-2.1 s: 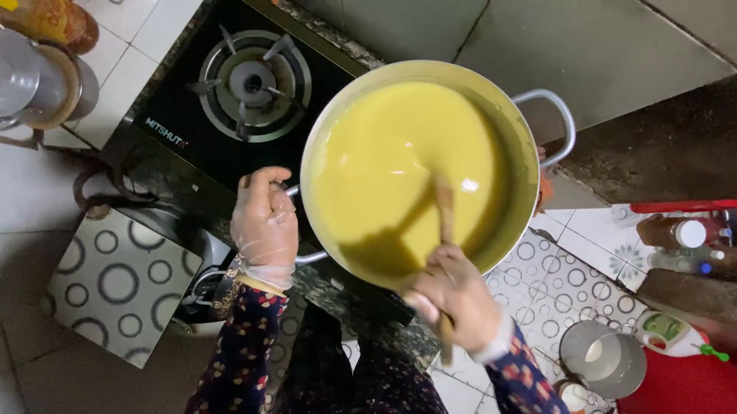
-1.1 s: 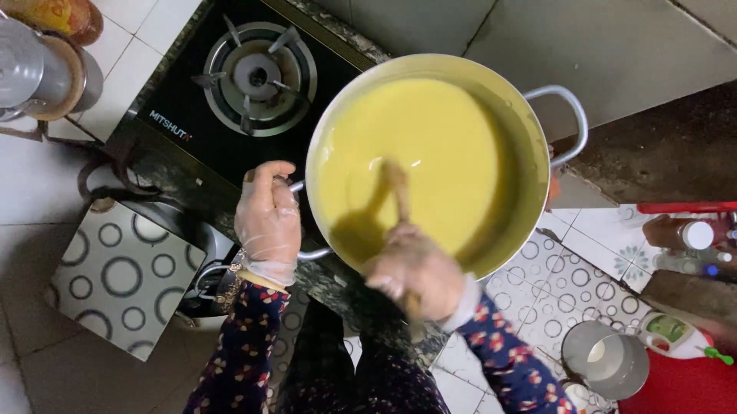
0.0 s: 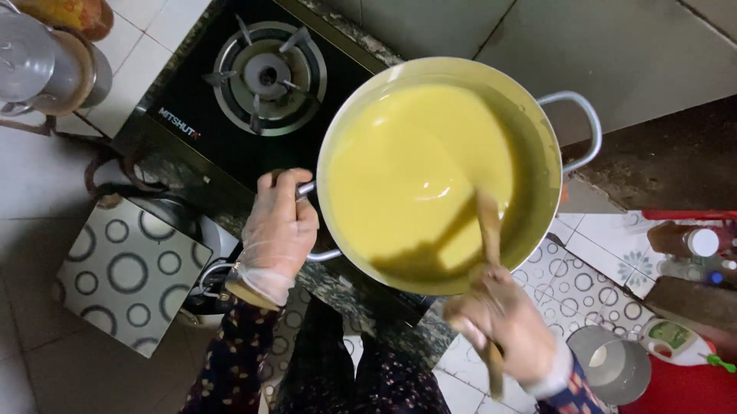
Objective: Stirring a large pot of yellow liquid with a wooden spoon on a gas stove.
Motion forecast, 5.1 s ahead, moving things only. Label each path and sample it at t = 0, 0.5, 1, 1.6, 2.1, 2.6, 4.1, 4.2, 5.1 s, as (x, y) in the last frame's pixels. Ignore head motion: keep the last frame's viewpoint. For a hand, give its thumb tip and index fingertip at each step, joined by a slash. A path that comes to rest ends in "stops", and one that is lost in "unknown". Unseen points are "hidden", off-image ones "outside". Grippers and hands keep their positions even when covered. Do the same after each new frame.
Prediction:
wooden spoon: (493, 270) (416, 245) (457, 308) (480, 297) (437, 240) (452, 301) (463, 311) (425, 301) (428, 250)
right hand: (458, 309)/(457, 327) (427, 333)/(381, 311) (418, 373)/(422, 389) (435, 345)/(442, 344) (434, 335)/(398, 297) (429, 381)/(420, 379) (462, 330)/(470, 348) (414, 354)/(411, 364) (396, 313)/(399, 310)

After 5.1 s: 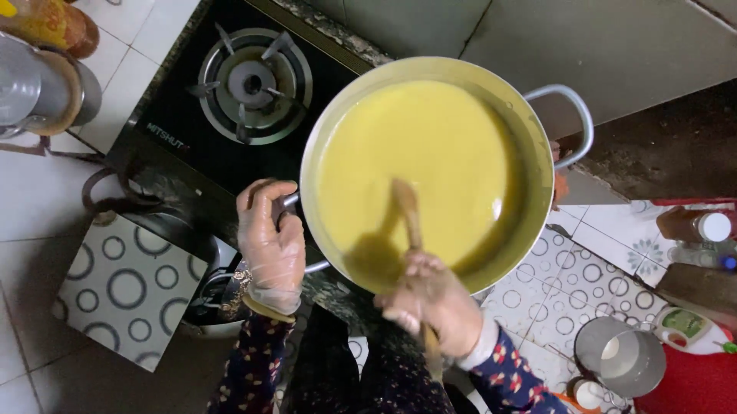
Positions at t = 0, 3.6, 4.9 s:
wooden spoon: (417, 255) (449, 308) (528, 284)
left hand: (284, 221)/(294, 191) (280, 213)/(276, 186) (285, 193)/(286, 197)
right hand: (385, 323)/(389, 319) (414, 396)/(409, 388) (547, 378)/(531, 357)

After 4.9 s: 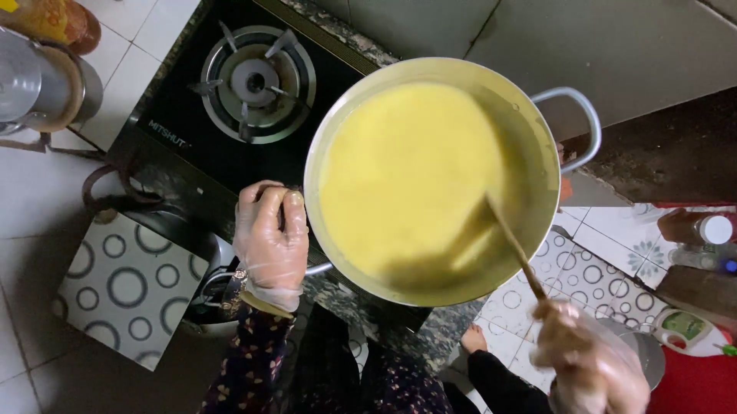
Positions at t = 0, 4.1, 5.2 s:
wooden spoon: (538, 290) (408, 305) (432, 268)
dark brown pot-holder cloth: hidden (281, 204) (290, 190)
left hand: (292, 194)/(293, 198) (289, 216)/(292, 180) (291, 205)/(302, 174)
right hand: (557, 386)/(539, 364) (402, 377)/(407, 389) (383, 306)/(383, 301)

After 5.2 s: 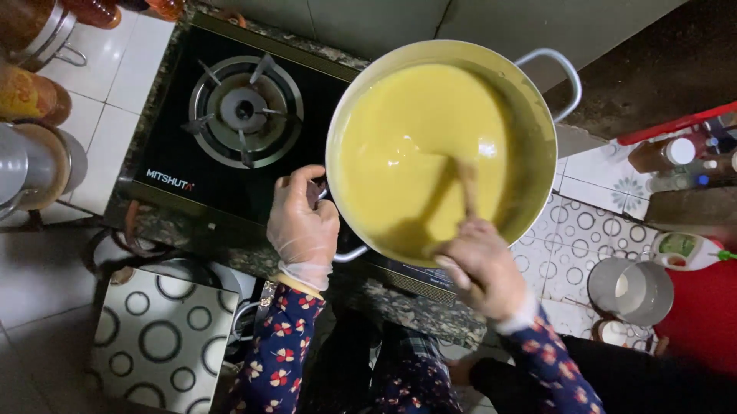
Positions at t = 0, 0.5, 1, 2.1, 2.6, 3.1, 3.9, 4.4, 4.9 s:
wooden spoon: (471, 223) (424, 235) (485, 260) (525, 252) (506, 212) (442, 213) (456, 206) (479, 247) (533, 227)
left hand: (317, 207)/(322, 174) (313, 202)/(319, 166) (311, 202)/(313, 168) (311, 201)/(311, 169) (313, 203)/(311, 168) (311, 203)/(309, 167) (310, 203)/(308, 169) (311, 202)/(309, 168) (315, 183)/(309, 166)
right hand: (438, 268)/(432, 267) (408, 284)/(407, 301) (498, 329)/(480, 345) (535, 318)/(516, 335) (486, 266)/(492, 286) (432, 272)/(435, 283) (448, 263)/(441, 269) (500, 308)/(481, 319) (544, 272)/(534, 295)

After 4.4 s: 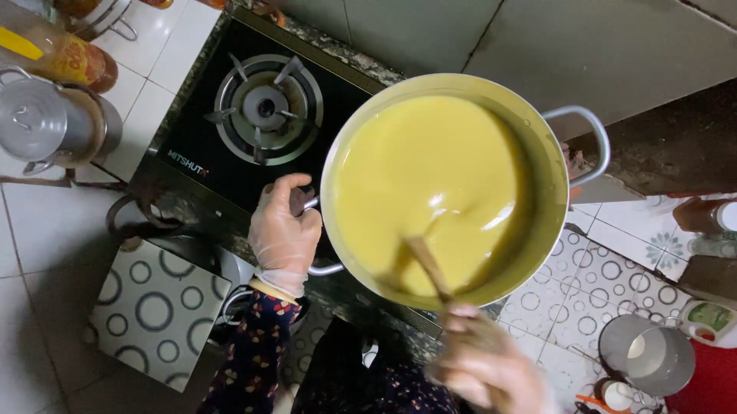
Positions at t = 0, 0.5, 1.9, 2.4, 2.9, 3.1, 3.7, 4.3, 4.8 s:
wooden spoon: (449, 304) (507, 297) (450, 263) (419, 277) (437, 311) (428, 256) (420, 276) (413, 289) (436, 318)
left hand: (304, 215)/(308, 182) (308, 200)/(307, 180) (298, 195)/(302, 182) (300, 191)/(302, 179) (300, 191)/(303, 179) (298, 193)/(301, 179) (301, 192)/(306, 177) (301, 186)/(309, 175) (304, 186)/(312, 174)
right hand: (450, 377)/(436, 378) (504, 351)/(494, 369) (428, 319)/(423, 333) (426, 309)/(423, 320) (482, 340)/(472, 335) (402, 312)/(404, 329) (393, 330)/(403, 346) (379, 344)/(397, 361) (416, 394)/(407, 395)

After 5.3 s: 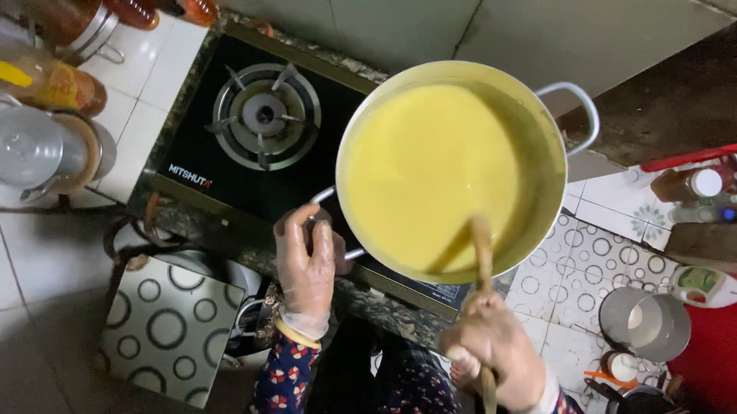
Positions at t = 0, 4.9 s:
wooden spoon: (485, 293) (443, 272)
dark brown pot-holder cloth: (319, 236) (311, 213)
left hand: (321, 227)/(318, 212) (323, 216)/(301, 198)
right hand: (452, 334)/(444, 357) (428, 336)/(422, 343)

